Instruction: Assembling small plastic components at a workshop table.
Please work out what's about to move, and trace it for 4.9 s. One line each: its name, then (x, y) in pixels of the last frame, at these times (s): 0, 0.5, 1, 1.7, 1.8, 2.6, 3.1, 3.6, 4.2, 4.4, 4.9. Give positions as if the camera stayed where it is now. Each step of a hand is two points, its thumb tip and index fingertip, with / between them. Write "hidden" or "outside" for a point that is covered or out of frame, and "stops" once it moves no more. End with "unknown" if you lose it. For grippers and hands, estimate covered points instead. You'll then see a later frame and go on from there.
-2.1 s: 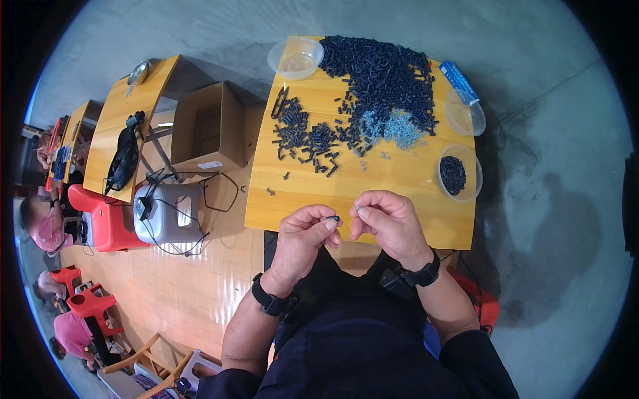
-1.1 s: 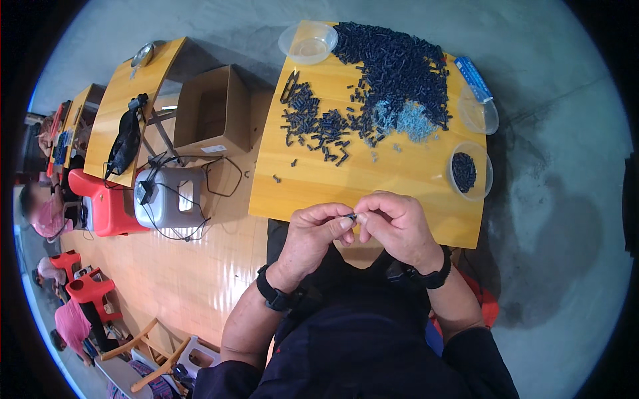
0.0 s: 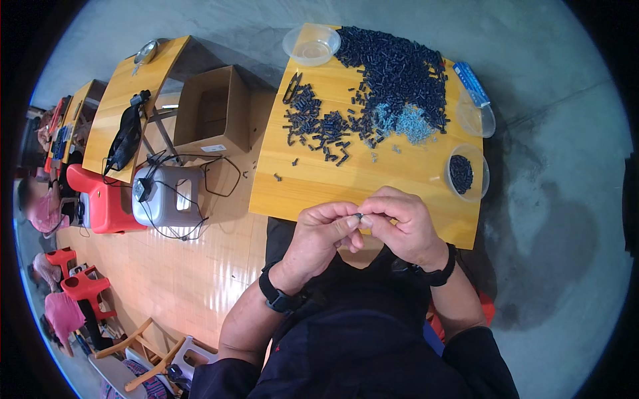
small black plastic sleeve: (357, 215) (364, 228) (357, 221) (351, 217) (353, 219) (348, 221) (345, 212) (347, 207) (356, 214) stops
tiny light blue insert: (360, 216) (364, 226) (359, 220) hidden hidden (350, 219) (346, 211) (349, 206) hidden hidden hidden
small black plastic plug: hidden hidden hidden hidden hidden hidden hidden (368, 172) (364, 207) stops
left hand: (352, 217)/(360, 211) (358, 232)/(366, 232) (354, 226)/(359, 228) (349, 220)/(355, 219) (350, 221)/(356, 221) (345, 225)/(348, 223) (341, 217)/(346, 216) (343, 212)/(349, 208) (351, 219)/(357, 216) stops
right hand: (370, 217)/(365, 211) (375, 225)/(368, 223) (369, 218)/(361, 217) (362, 217)/(359, 213) (364, 220)/(360, 215) (355, 166)/(351, 162) (342, 167)/(347, 167) (371, 168)/(368, 171) (373, 205)/(364, 205) (370, 207)/(361, 208) (369, 207)/(358, 207)

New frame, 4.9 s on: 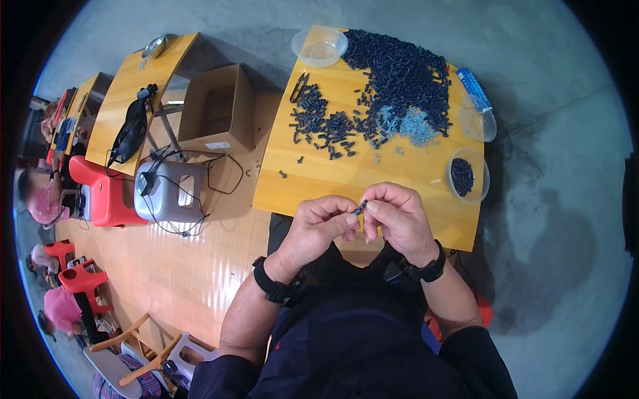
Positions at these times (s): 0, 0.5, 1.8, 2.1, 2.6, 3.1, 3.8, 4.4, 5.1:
right hand: (373, 203)/(363, 204) (373, 199)/(363, 202) (363, 212)/(357, 213) (357, 216)/(355, 218) (366, 200)/(359, 203) (366, 200)/(363, 206) (367, 200)/(362, 206) (363, 195)/(367, 202) (369, 183)/(375, 232)

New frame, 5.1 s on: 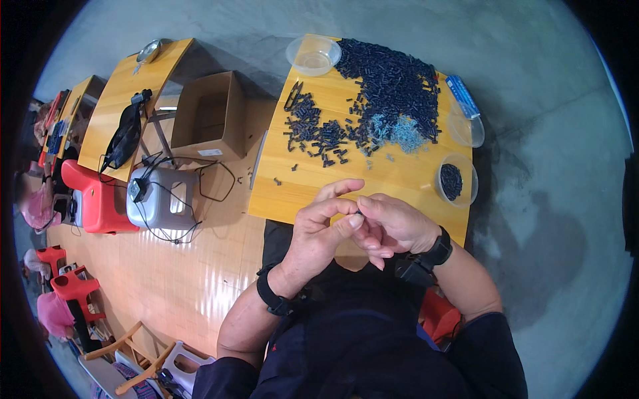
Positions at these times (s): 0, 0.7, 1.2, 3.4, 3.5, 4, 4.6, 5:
small black plastic sleeve: hidden hidden hidden (345, 167) (341, 177) (345, 217) (339, 217) hidden
left hand: (360, 221)/(363, 216) (357, 225)/(363, 225) (358, 228)/(368, 220) (318, 188)/(315, 176) (326, 192)/(322, 181) (338, 210)/(342, 216) (337, 220)/(339, 221) (332, 208)/(333, 207)
right hand: (364, 190)/(371, 236) (357, 197)/(367, 238) (353, 210)/(364, 240) (350, 168)/(349, 162) (347, 181)/(345, 180) (351, 219)/(351, 217) (387, 182)/(390, 182) (394, 165)/(396, 162)

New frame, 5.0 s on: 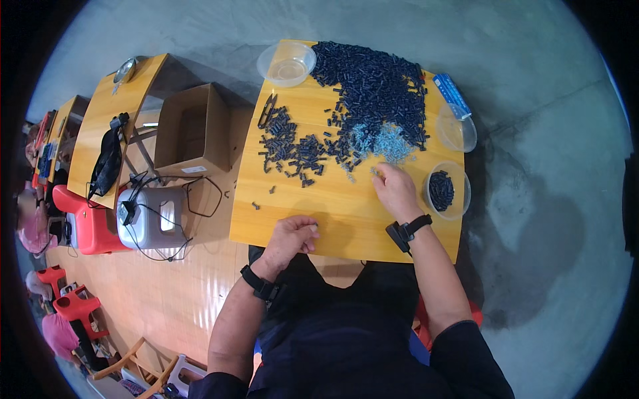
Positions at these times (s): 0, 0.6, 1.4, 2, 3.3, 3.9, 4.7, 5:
small black plastic sleeve: hidden hidden (319, 225) (334, 238) (318, 231) (324, 247) (328, 242) (322, 241)
tiny light blue insert: hidden hidden (362, 196) (350, 233) hidden hidden hidden (331, 235)
left hand: (314, 228)/(317, 226) (314, 228)/(317, 225) (316, 230)/(320, 225) (329, 242)/(335, 234) (311, 235)/(316, 227) (319, 251)/(320, 243) (325, 246)/(326, 241) (319, 245)/(323, 240)
right hand: (379, 177)/(381, 173) (382, 176)/(380, 172) (364, 196)/(363, 198) (355, 232)/(351, 233) (347, 239)/(338, 241) (336, 238)/(329, 243) (337, 226)/(332, 230) (341, 236)/(336, 238)

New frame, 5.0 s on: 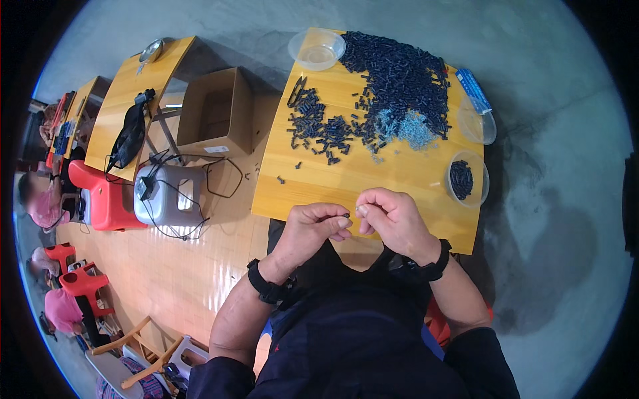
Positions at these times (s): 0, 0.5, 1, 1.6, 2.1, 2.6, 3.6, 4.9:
small black plastic sleeve: (346, 215) (350, 219) (352, 220) (354, 218) (355, 221) (352, 218) (345, 212) (357, 235)
tiny light blue insert: (356, 208) (354, 219) (355, 219) (356, 218) (356, 222) (353, 218) (347, 211) (359, 233)
left hand: (343, 219)/(347, 215) (348, 223)/(352, 222) (351, 224)/(355, 224) (353, 222)/(357, 222) (355, 226)/(360, 225) (356, 234)/(360, 234) (340, 218)/(346, 211) (356, 238)/(359, 239)
right hand: (366, 209)/(361, 212) (361, 219)/(354, 219) (361, 221)/(355, 218) (365, 219)/(363, 218) (366, 223)/(365, 222) (364, 239)/(359, 233) (349, 225)/(352, 213) (344, 168)/(340, 163)

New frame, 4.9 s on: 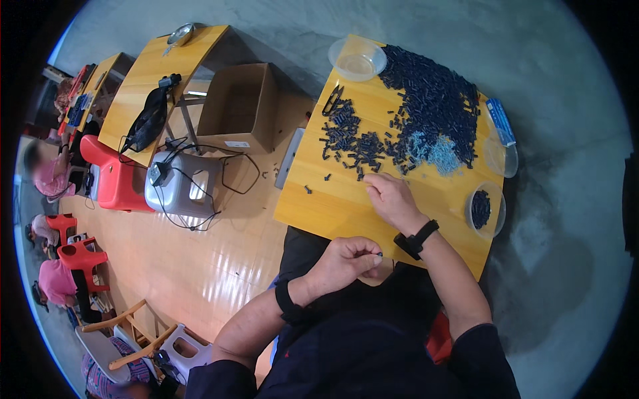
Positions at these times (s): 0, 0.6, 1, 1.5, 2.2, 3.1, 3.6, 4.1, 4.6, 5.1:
small black plastic sleeve: (379, 254) (372, 245) (365, 243) (362, 234) (370, 227) (380, 245) (380, 245) (382, 245) hidden hidden
tiny light blue insert: (381, 253) hidden hidden hidden (372, 226) hidden hidden hidden hidden hidden
small black plastic plug: hidden hidden (367, 178) (366, 172) (391, 211) (388, 247) (385, 246) (387, 247) hidden hidden
left hand: (378, 257)/(380, 259) (371, 249)/(373, 249) (364, 247)/(365, 245) (361, 238)/(363, 237) (368, 233)/(371, 226) (378, 251)/(383, 246) (379, 251)/(383, 246) (380, 250)/(385, 245) (385, 243)/(390, 239) (394, 240)/(396, 231)
right hand: (372, 185)/(369, 180) (368, 184)/(365, 182) (368, 183)/(374, 180) (370, 177)/(374, 178) (400, 210)/(393, 208) (397, 245)/(394, 247) (394, 243)/(391, 245) (393, 240)/(391, 245) (393, 233)/(393, 239) (403, 227)/(405, 241)

